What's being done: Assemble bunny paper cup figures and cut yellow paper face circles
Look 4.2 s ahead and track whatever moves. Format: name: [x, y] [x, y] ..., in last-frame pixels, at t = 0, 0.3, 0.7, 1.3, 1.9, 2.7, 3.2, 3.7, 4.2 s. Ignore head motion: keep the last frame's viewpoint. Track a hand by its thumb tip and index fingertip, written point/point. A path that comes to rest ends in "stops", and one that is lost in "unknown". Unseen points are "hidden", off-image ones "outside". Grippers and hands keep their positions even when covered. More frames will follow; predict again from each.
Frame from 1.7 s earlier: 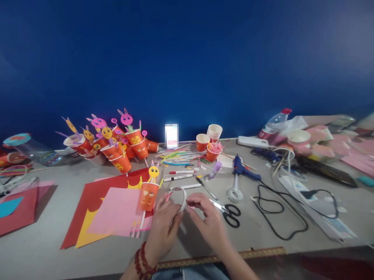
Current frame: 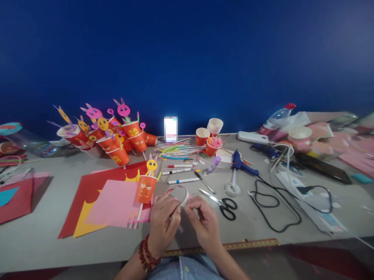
white tape roll: [178, 196] [163, 191] [174, 195] stops
left hand: [177, 206]/[184, 208] [163, 207]/[169, 204] [176, 208]/[182, 206] [179, 208]/[184, 207] stops
right hand: [188, 209]/[187, 214] [204, 197]/[203, 201] [193, 196]/[193, 202] [192, 196]/[191, 201] [194, 202]/[190, 198] [199, 210]/[189, 199] [199, 206]/[191, 196] [199, 207]/[189, 196] [200, 205]/[194, 194]

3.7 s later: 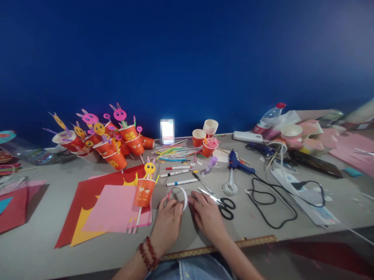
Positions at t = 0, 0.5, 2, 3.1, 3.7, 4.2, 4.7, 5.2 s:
white tape roll: [177, 198] [176, 197] [176, 202] [171, 167] stops
left hand: [178, 211]/[185, 210] [179, 210]/[185, 207] [175, 216]/[184, 209] [168, 208]/[176, 201] [164, 216]/[173, 208] stops
right hand: [198, 207]/[188, 198] [198, 206]/[193, 194] [186, 212]/[186, 218] [192, 205]/[185, 205] [182, 203]/[176, 204] [181, 203]/[175, 204] [179, 204]/[175, 204] [185, 208]/[175, 198]

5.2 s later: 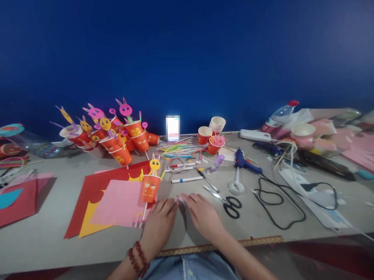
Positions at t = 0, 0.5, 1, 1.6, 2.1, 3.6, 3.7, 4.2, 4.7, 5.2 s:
pink paper circle with blue heart: [179, 199] hidden hidden [189, 185] [191, 188] [189, 188] [189, 189] [189, 189] [189, 186] [192, 189]
left hand: [170, 213]/[178, 203] [171, 214]/[179, 203] [175, 208]/[179, 200] [191, 184]/[189, 191] [192, 185]/[191, 192] [187, 190]/[190, 193] [187, 191]/[190, 193] [188, 190]/[189, 195] [188, 186]/[187, 190] [191, 191]/[192, 195]
right hand: [191, 206]/[181, 195] [183, 203]/[179, 200] [183, 203]/[180, 201] [192, 184]/[190, 179] [194, 183]/[190, 175] [192, 188]/[190, 193] [192, 188]/[190, 193] [193, 188]/[192, 193] [199, 180]/[194, 177] [194, 186]/[196, 189]

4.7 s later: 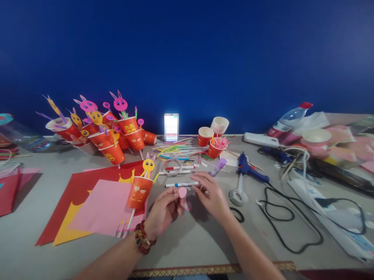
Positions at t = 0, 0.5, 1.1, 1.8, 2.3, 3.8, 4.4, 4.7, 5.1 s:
red paper cup with yellow bunny: [140, 192] [140, 192] [140, 192] [138, 193] [170, 201] [169, 206] stops
pink paper circle with blue heart: [182, 192] [185, 196] [184, 192] [187, 189] [200, 176] [191, 179] [191, 180] stops
left hand: [181, 193]/[180, 197] [184, 198]/[185, 203] [184, 191]/[181, 197] [145, 183]/[131, 166] [176, 198]/[159, 168] [177, 200]/[160, 171] [177, 200]/[161, 171] [178, 202]/[161, 172] [179, 204]/[160, 173]
right hand: [194, 185]/[190, 182] [188, 193]/[190, 196] [187, 192]/[190, 196] [190, 188]/[192, 193] [206, 174]/[210, 179] [193, 177]/[198, 183] [191, 177]/[196, 182] [188, 178]/[193, 183] [188, 179]/[194, 186]

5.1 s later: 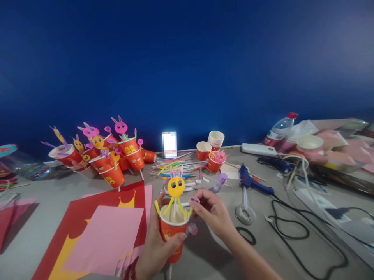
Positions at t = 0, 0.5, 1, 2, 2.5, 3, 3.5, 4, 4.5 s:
red paper cup with yellow bunny: [174, 234] [174, 235] [174, 235] [173, 233] [163, 221] [166, 218] [168, 219] [160, 217] [160, 217]
pink paper circle with blue heart: [195, 201] [195, 203] [195, 203] [195, 201] [177, 187] [180, 188] [179, 190] [169, 188] [169, 188]
pink paper circle with blue heart: [192, 229] [192, 229] [192, 229] [192, 229] [192, 229] [189, 225] [185, 221] [182, 218] [177, 218]
left hand: [182, 230]/[161, 194] [183, 232]/[163, 197] [183, 231]/[163, 196] [182, 231]/[161, 196] [168, 210]/[152, 190] [170, 206]/[152, 187] [171, 206]/[152, 187] [175, 221]/[179, 224] [170, 218]/[174, 225]
right hand: [189, 200]/[196, 207] [192, 199]/[197, 209] [193, 198]/[197, 209] [189, 201]/[196, 210] [195, 217]/[195, 218] [197, 230]/[192, 228] [185, 221]/[184, 220] [183, 214]/[181, 217] [188, 211]/[184, 210]

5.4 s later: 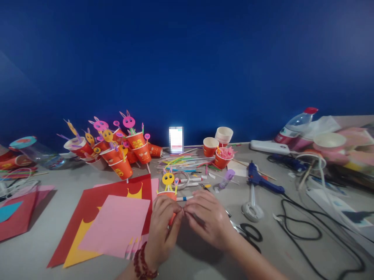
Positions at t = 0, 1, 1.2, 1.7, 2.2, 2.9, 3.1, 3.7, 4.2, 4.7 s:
pink paper circle with blue heart: [176, 181] [176, 181] [176, 181] [176, 181] [176, 181] [176, 181] [176, 181] [176, 181] [178, 182] [188, 183]
pink paper circle with blue heart: [183, 210] [182, 211] [185, 210] [180, 206] [184, 213] [185, 213] [184, 212] [181, 208] [184, 200] [183, 215]
left hand: [179, 213]/[182, 219] [175, 207]/[177, 218] [176, 211]/[178, 213] [175, 205]/[176, 213] [179, 211]/[179, 209] [181, 213]/[182, 218] [182, 213]/[182, 218] [175, 207]/[175, 212] [168, 194]/[156, 179] [179, 205]/[165, 182]
right hand: [189, 213]/[183, 216] [193, 214]/[187, 216] [190, 208]/[192, 211] [185, 210]/[188, 207] [187, 213]/[193, 216] [189, 212]/[188, 214] [188, 212]/[187, 216] [186, 206]/[188, 211] [189, 199]/[190, 204] [189, 212]/[189, 214]

